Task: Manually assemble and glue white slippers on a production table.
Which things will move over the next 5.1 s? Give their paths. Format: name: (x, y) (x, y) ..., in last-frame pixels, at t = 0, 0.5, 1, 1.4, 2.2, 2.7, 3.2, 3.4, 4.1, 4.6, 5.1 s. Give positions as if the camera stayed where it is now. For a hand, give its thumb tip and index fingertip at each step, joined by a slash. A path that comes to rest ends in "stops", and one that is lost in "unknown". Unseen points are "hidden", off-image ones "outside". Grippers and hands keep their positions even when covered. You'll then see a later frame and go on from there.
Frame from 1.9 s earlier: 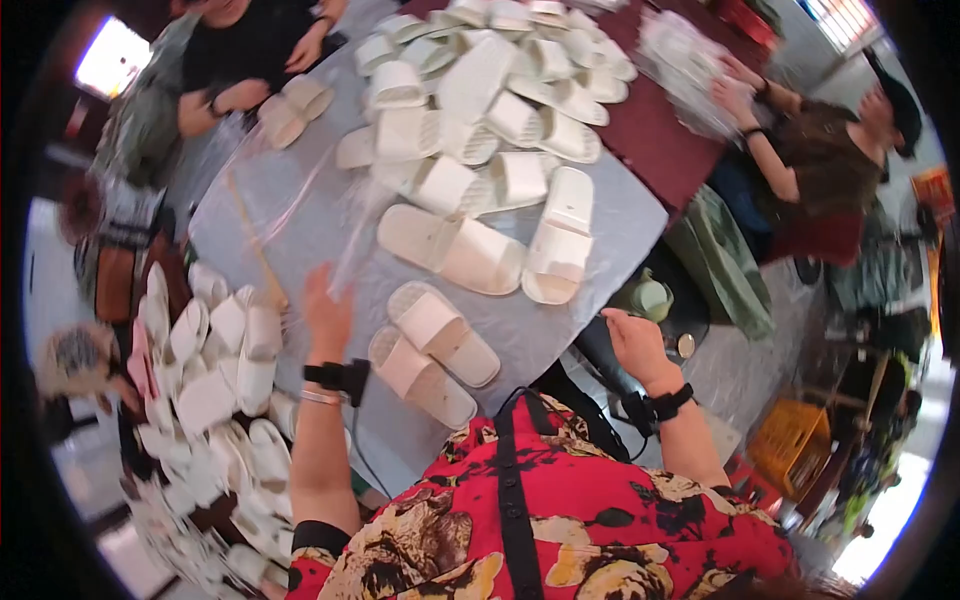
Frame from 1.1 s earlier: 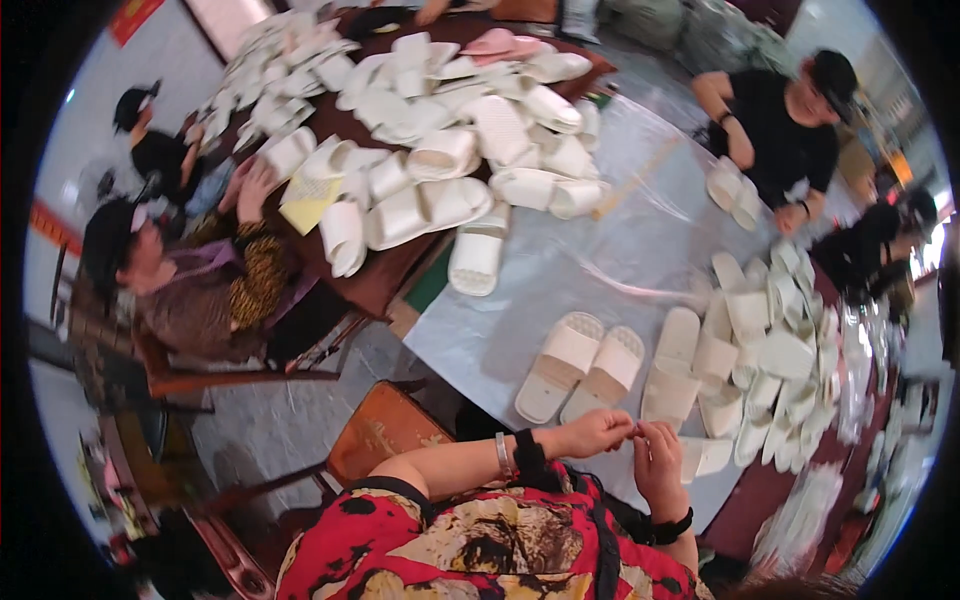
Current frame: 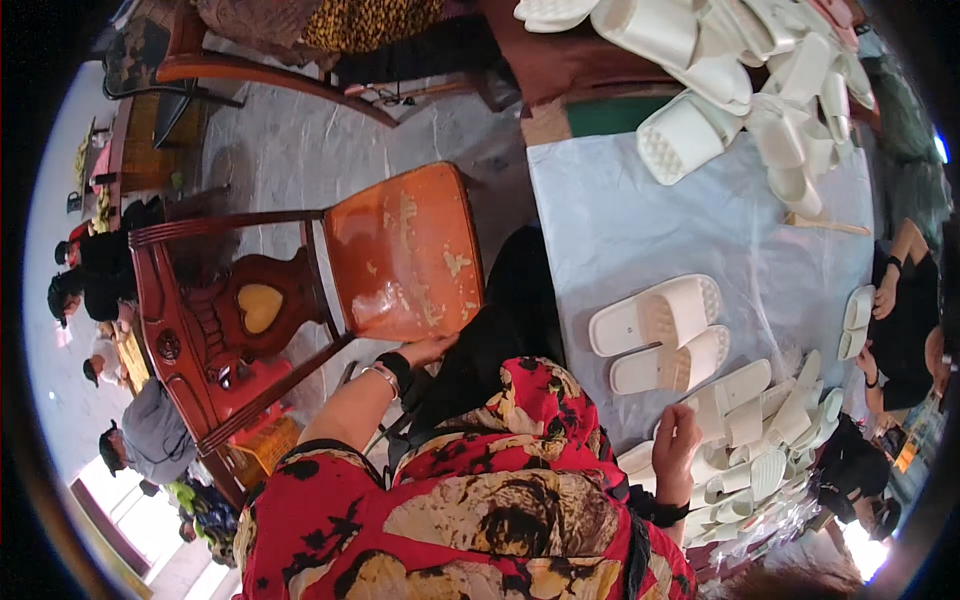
white slide slipper: (670, 363) (670, 363) (670, 363) (670, 363) (670, 363) (670, 363) (681, 354) (677, 363) (693, 379) (743, 410) (743, 410)
thin clear plastic tie: hidden hidden hidden hidden hidden hidden hidden hidden hidden (643, 381) (622, 395)
left hand: (458, 341)/(462, 346) (453, 353)/(469, 363) (473, 313)/(471, 324) (474, 212)/(477, 223) (400, 183)/(402, 184) (650, 263)/(653, 263) (697, 332)/(708, 322) (684, 332)/(685, 322) (681, 350)/(669, 349) (711, 324)/(704, 321) (667, 318)/(665, 315)
right hand: (667, 413)/(666, 412) (666, 386)/(667, 386) (666, 391)/(667, 390) (665, 395)/(667, 395) (668, 390)/(668, 391) (646, 394)/(649, 396) (617, 406)/(618, 412) (614, 382)/(610, 386) (638, 356)/(640, 349) (638, 398)/(647, 388) (631, 391)/(638, 392)

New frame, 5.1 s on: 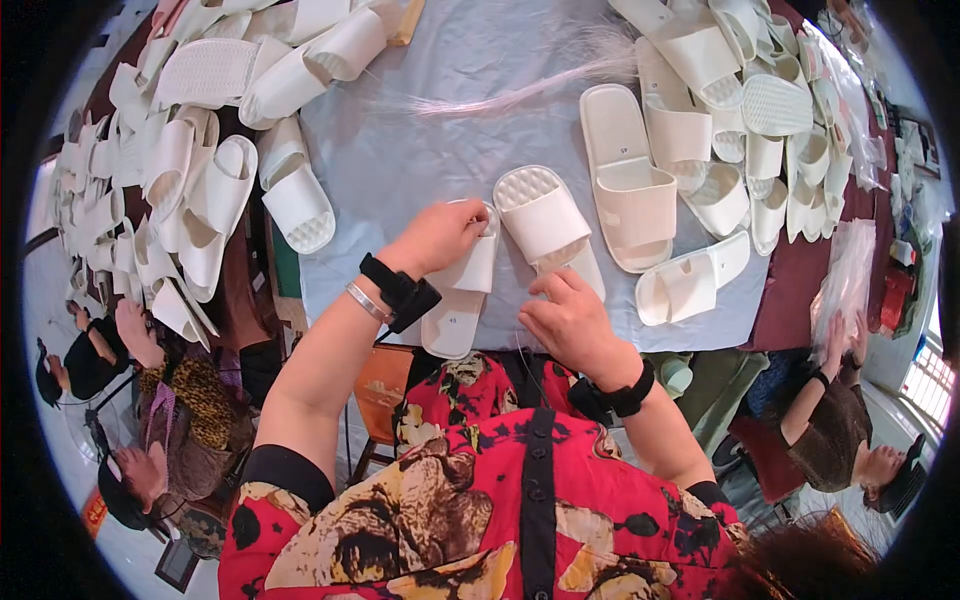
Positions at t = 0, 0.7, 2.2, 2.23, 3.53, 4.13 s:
white slide slipper: (462, 280) (491, 260) stops
thin clear plastic tie: (522, 333) hidden hidden hidden (494, 209) (490, 208)
left hand: (482, 225)/(482, 223) (458, 189)/(454, 190) (459, 197)/(463, 196) (460, 196)/(465, 195) (476, 211)/(480, 204) (471, 214)/(475, 208)
right hand: (527, 317)/(530, 311) (553, 296)/(559, 296) (506, 218)/(501, 194) (496, 211)/(490, 188) (506, 213)/(507, 194) (506, 219)/(503, 205)

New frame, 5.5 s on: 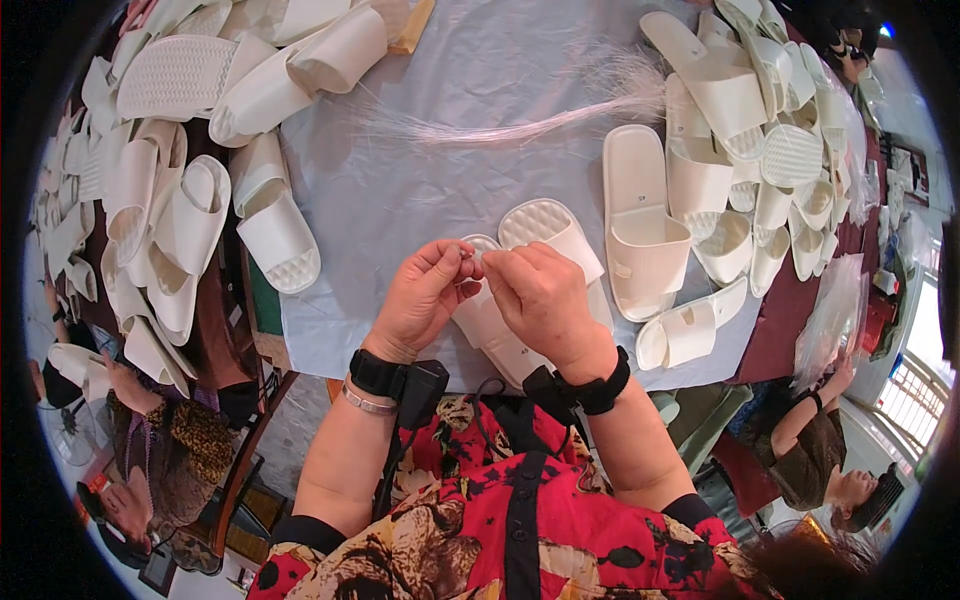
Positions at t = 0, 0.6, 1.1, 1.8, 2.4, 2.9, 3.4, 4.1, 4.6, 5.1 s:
white slide slipper: (490, 322) (490, 322) (490, 322) (490, 322) (496, 311) (565, 318) hidden hidden hidden hidden
white slide slipper: (559, 252) (559, 252) (559, 252) (559, 252) (553, 258) (625, 231) hidden hidden hidden hidden
white slide slipper: hidden hidden hidden (249, 298) (249, 298) (249, 298) (249, 298) (271, 294) (302, 345) (479, 375)
white slide slipper: hidden hidden hidden (216, 242) (216, 242) (216, 242) (216, 242) (233, 245) (258, 261) (536, 326)
left hand: (448, 249)/(467, 251) (476, 253)/(485, 256) (479, 251)/(486, 247) (480, 249)/(459, 213) (429, 280)/(425, 269) (380, 279)/(386, 261) (236, 299)/(222, 290) (274, 297)/(249, 291) (293, 352)/(279, 323) (474, 367)/(467, 322)
right hand: (493, 271)/(491, 263) (496, 270)/(495, 265) (502, 270)/(499, 268) (504, 270)/(494, 256) (528, 318)/(550, 300) (598, 296)/(599, 278) (872, 273)/(886, 266) (636, 295)/(641, 267) (592, 336)/(594, 309) (547, 345)/(574, 274)

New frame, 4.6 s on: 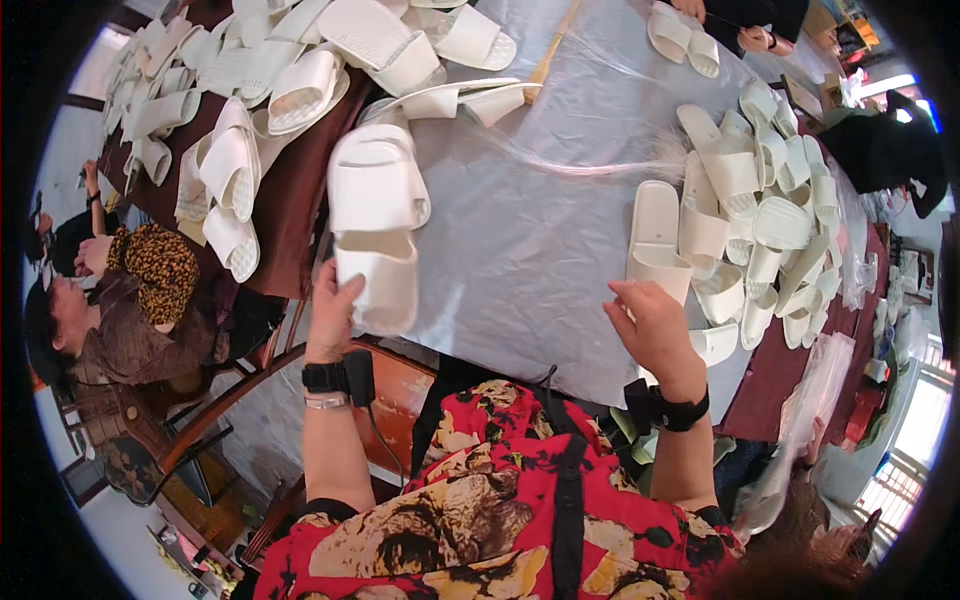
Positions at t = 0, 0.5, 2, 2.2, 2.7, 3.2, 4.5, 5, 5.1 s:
white slide slipper: (377, 270) (509, 335) (594, 276) stops
white slide slipper: (372, 192) (566, 304) (666, 317) (618, 311) (503, 302) (503, 288) stops
left hand: (363, 277)/(354, 256) (509, 330)/(507, 303) (571, 230)/(571, 205) (499, 233)/(508, 221) (467, 220)/(462, 215) (471, 203)/(458, 190) (452, 196)/(448, 185) (464, 250)/(468, 237) (464, 250)/(468, 237)
right hand: (610, 307)/(614, 286) (570, 326)/(600, 273) (687, 345)/(720, 314) (633, 340)/(664, 299) (516, 325)/(512, 283) (523, 297)/(523, 268) (533, 278)/(539, 271) (486, 215)/(489, 212) (487, 210)/(489, 208)

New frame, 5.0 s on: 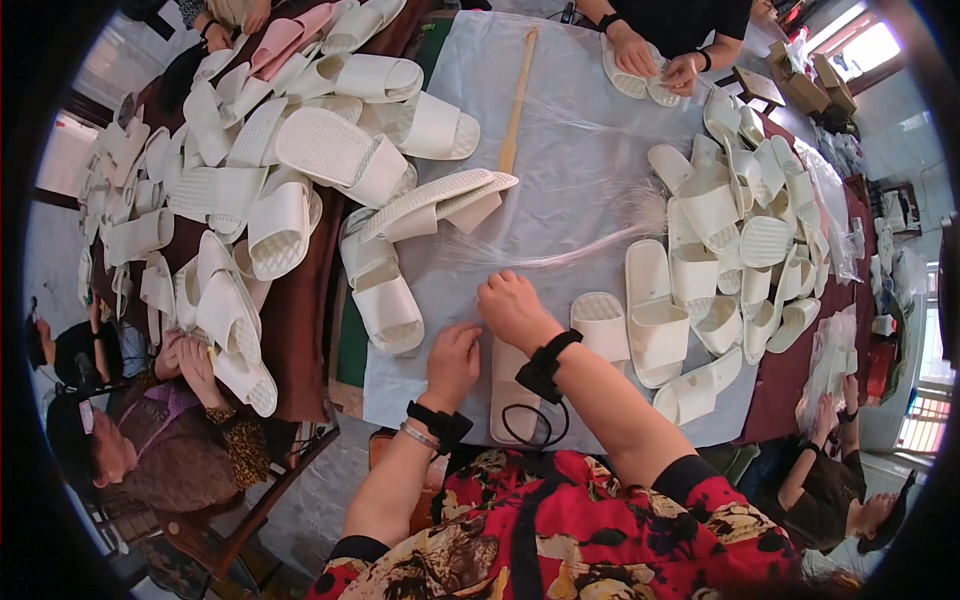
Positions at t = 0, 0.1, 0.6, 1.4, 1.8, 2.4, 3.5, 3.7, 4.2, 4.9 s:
white slide slipper: (514, 387) (514, 387) (514, 387) (514, 387) (514, 387) (540, 386) (546, 380) (546, 380) (545, 383) (562, 396)
bundle of clear plastic ties: (567, 256) (567, 256) (579, 255) (558, 218) (568, 224) stops
left hand: (474, 344)/(475, 331) (474, 344)/(476, 331) (517, 289)/(519, 253) (497, 219)/(488, 187) (516, 340)/(518, 311) (531, 370)/(517, 352) (511, 358)/(510, 354) (518, 358)/(511, 357) (536, 335)/(530, 332) (581, 314)/(576, 311)
right hand: (489, 306)/(491, 302) (488, 300)/(489, 297) (515, 314)/(520, 309) (690, 413)/(692, 412) (591, 440)/(597, 439) (562, 410)/(566, 413) (559, 388)/(560, 383) (569, 391)/(569, 385) (567, 423)/(560, 416) (625, 398)/(633, 386)

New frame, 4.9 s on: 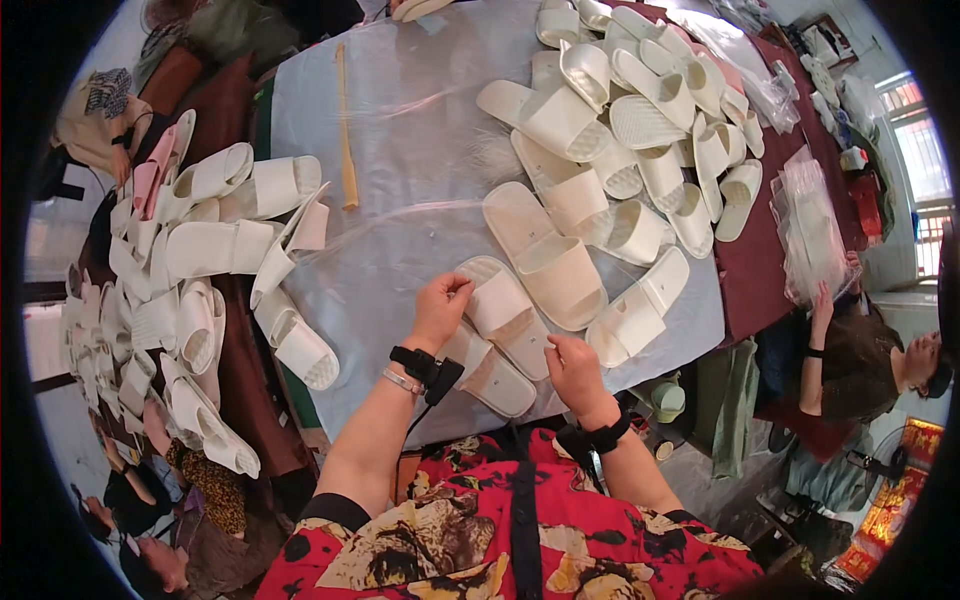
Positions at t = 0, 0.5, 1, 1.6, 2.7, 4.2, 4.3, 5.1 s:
white slide slipper: (506, 315) (510, 315) (514, 319) (520, 318) (515, 313) (489, 292) stops
thin clear plastic tie: hidden hidden hidden hidden hidden (452, 306) (452, 306) (478, 319)
left hand: (470, 284)/(468, 283) (478, 291)/(475, 291) (489, 296)/(483, 296) (493, 295)/(488, 296) (489, 292)/(488, 292) (441, 307)/(445, 303) (442, 309)/(446, 304) (471, 325)/(471, 320)
right hand: (548, 350)/(551, 335) (547, 343)/(559, 312) (562, 342)/(558, 334) (570, 363)/(573, 365) (519, 332)/(519, 332) (465, 310)/(463, 303) (465, 310)/(463, 303) (484, 319)/(486, 312)

